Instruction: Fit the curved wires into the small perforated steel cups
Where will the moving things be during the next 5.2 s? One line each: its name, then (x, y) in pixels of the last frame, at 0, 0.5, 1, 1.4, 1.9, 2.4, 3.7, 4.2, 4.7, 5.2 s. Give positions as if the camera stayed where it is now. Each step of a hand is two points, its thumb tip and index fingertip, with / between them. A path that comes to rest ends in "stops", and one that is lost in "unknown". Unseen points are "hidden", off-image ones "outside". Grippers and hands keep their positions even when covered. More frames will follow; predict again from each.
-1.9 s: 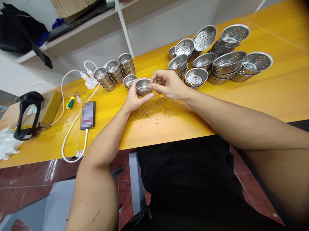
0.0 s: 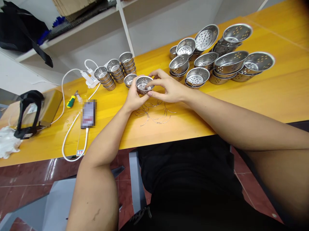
small perforated steel cup: (144, 84) (150, 88) (204, 63) (200, 71) stops
thin curved wire: hidden hidden hidden hidden hidden hidden (146, 94) (149, 75) (150, 74) (154, 67)
left hand: (149, 95)/(144, 76) (155, 101)/(146, 74) (148, 91)/(141, 74) (145, 84)/(136, 73) (144, 84)/(128, 73) (137, 89)/(124, 76) (143, 85)/(130, 80) (143, 88)/(132, 76) (142, 86)/(130, 76) (146, 87)/(132, 73)
right hand: (146, 96)/(143, 90) (146, 99)/(140, 77) (191, 78)/(199, 62) (195, 79)/(189, 64) (187, 63)/(185, 48) (172, 111)/(163, 98) (149, 98)/(153, 96) (148, 79)/(153, 79) (148, 81)/(153, 79) (150, 76)/(155, 74)

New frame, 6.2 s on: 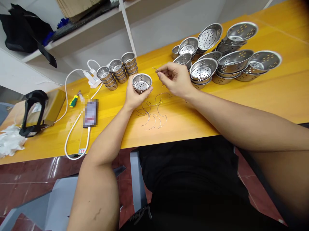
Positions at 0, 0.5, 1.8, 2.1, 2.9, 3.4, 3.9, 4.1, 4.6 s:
small perforated steel cup: (142, 83) (147, 85) (148, 86) (147, 85) (146, 84) (155, 78) (158, 78) stops
small perforated steel cup: hidden (131, 89) (131, 89) (131, 89) (131, 89) (131, 87) (131, 85) (133, 84) (137, 84)
thin curved wire: (155, 69) (152, 76) (150, 84) (149, 85) hidden hidden hidden hidden hidden
left hand: (151, 89)/(141, 75) (157, 98)/(145, 75) (155, 95)/(149, 79) (155, 95)/(149, 79) (151, 95)/(142, 73) (151, 86)/(140, 69) (139, 91)/(126, 78) (142, 88)/(128, 76) (149, 89)/(132, 77)
right hand: (152, 75)/(156, 74) (147, 81)/(150, 80) (147, 88)/(155, 85) (145, 89)/(154, 86) (146, 95)/(145, 90) (152, 86)/(153, 82) (153, 89)/(154, 78) (154, 82)/(149, 75) (149, 114)/(149, 105)

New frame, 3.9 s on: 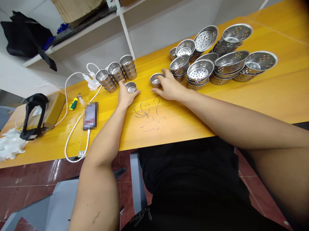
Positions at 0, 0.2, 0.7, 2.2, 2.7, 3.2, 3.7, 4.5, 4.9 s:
small perforated steel cup: (130, 87) (132, 86) (136, 86) (135, 85) (136, 84) (135, 83) (144, 90) (146, 90) (147, 91)
thin curved wire: hidden hidden hidden hidden hidden (149, 95) (156, 76) hidden hidden
left hand: (138, 93)/(125, 80) (141, 89)/(126, 78) (147, 91)/(130, 80) (144, 88)/(130, 78) (144, 90)/(129, 77) (146, 89)/(131, 76) (152, 100)/(146, 80) (153, 100)/(148, 85) (156, 100)/(148, 82)
right hand: (151, 90)/(152, 80) (152, 84)/(147, 77) (148, 115)/(148, 106) (146, 108)/(145, 110) (148, 103)/(146, 105) (148, 94)/(148, 94) (151, 72)/(154, 73) (153, 89)/(151, 89) (153, 84)/(149, 85)

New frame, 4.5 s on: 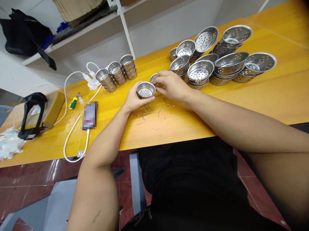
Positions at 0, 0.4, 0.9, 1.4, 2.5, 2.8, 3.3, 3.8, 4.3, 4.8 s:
small perforated steel cup: (146, 90) (147, 91) (142, 83) (143, 87) (143, 88) (144, 89) (145, 89) (143, 87) stops
thin curved wire: hidden hidden (156, 70) (149, 74) (147, 83) (148, 87) (148, 89) hidden hidden hidden
left hand: (153, 100)/(148, 85) (156, 100)/(148, 82) (152, 91)/(140, 72) (152, 96)/(142, 77) (151, 96)/(145, 82) (152, 100)/(147, 83) (154, 99)/(148, 84) (150, 97)/(142, 79) stops
right hand: (153, 89)/(151, 89) (153, 84)/(149, 85) (154, 74)/(154, 71) (147, 83)/(147, 79) (147, 87)/(146, 86) (148, 91)/(152, 88) (147, 94)/(153, 90) (146, 99)/(146, 86) stops

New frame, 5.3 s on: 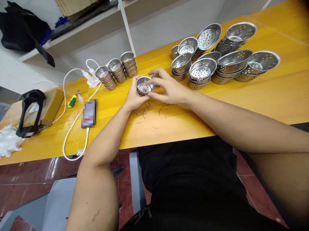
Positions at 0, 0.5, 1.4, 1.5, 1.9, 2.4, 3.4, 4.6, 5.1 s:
small perforated steel cup: (145, 85) (157, 68) (159, 72) stops
small perforated steel cup: (102, 73) (102, 73) (102, 73) (102, 73) (102, 73) (103, 77) (128, 79) (126, 78) (133, 79)
small perforated steel cup: hidden hidden hidden hidden hidden (106, 83) (130, 86) stops
thin curved wire: hidden hidden hidden hidden hidden hidden (150, 99) (145, 90) (150, 74)
left hand: (150, 98)/(143, 76) (149, 92)/(138, 73) (146, 88)/(135, 74) (135, 79)/(121, 70) (114, 81)/(93, 73) (111, 83)/(97, 75) (134, 82)/(125, 75) (134, 83)/(120, 68) (142, 88)/(130, 70)
right hand: (147, 97)/(142, 88) (155, 74)/(154, 77) (155, 81)/(155, 75) (154, 83)/(154, 76) (154, 84)/(152, 78) (153, 86)/(152, 82) (152, 93)/(148, 92) (149, 90)/(149, 90) (149, 81)/(151, 80)

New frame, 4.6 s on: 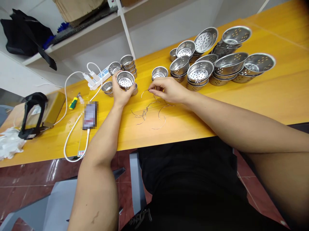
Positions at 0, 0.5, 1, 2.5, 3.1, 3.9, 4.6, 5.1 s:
small perforated steel cup: (126, 80) (133, 82) (136, 86) (147, 87) (145, 87) stops
thin curved wire: (144, 92) (149, 77) hidden (152, 79) (149, 85) (148, 87) hidden hidden
left hand: (134, 86)/(120, 71) (142, 90)/(129, 73) (146, 92)/(133, 76) (157, 99)/(147, 78) (150, 95)/(147, 81) (154, 96)/(149, 81) (149, 95)/(142, 74) (154, 93)/(144, 75)
right hand: (148, 92)/(149, 92) (148, 84)/(151, 82) unknown

